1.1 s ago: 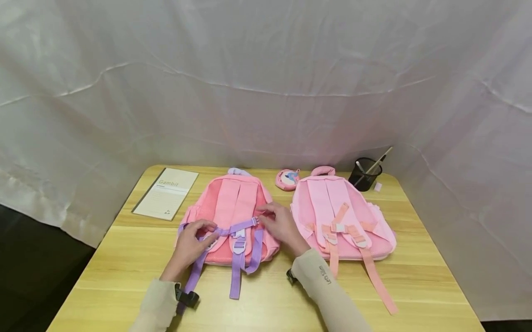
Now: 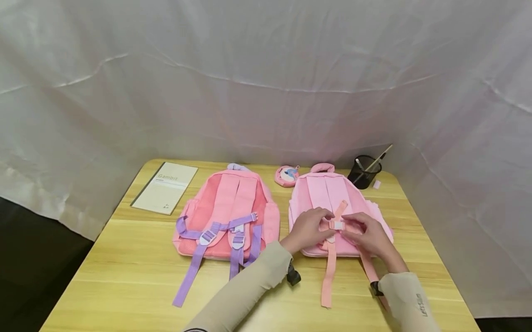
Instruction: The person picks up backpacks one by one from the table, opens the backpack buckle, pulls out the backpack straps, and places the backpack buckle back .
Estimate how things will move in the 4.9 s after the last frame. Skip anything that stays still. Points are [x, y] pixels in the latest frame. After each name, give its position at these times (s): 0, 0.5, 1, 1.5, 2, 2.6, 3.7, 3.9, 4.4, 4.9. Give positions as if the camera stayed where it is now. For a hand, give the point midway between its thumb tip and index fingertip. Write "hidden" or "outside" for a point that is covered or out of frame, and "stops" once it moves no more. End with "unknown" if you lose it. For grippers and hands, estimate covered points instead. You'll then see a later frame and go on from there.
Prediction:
left hand: [335, 223] [332, 226] [321, 227] stops
right hand: [343, 224] [339, 226] [329, 228] [327, 227] [326, 229] stops

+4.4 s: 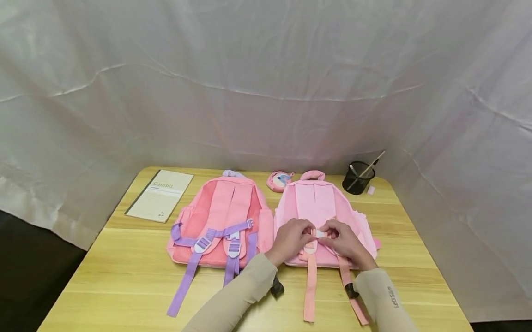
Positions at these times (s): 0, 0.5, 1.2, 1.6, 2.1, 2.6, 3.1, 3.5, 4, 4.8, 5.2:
right hand: [321, 236] [321, 238] [324, 237] [329, 234] [333, 236] [329, 234] [318, 234] stops

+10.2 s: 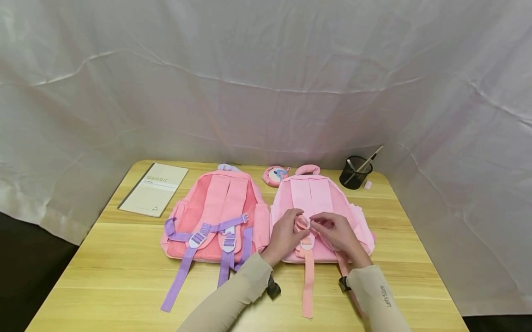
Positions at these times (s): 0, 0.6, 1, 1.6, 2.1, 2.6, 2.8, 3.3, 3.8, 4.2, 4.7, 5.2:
left hand: [308, 221] [308, 233] [311, 234] [309, 233] stops

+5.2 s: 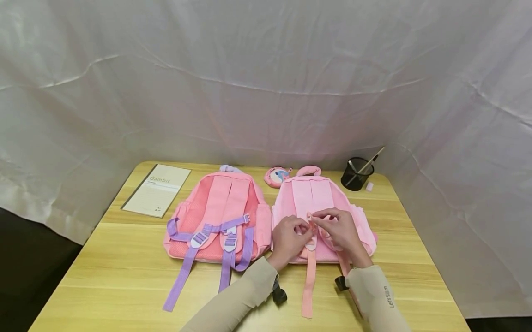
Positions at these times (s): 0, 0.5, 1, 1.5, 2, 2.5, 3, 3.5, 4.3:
left hand: [313, 230] [313, 231] [311, 225] [309, 228] [309, 225] [309, 227] [308, 224] [309, 217] [308, 217]

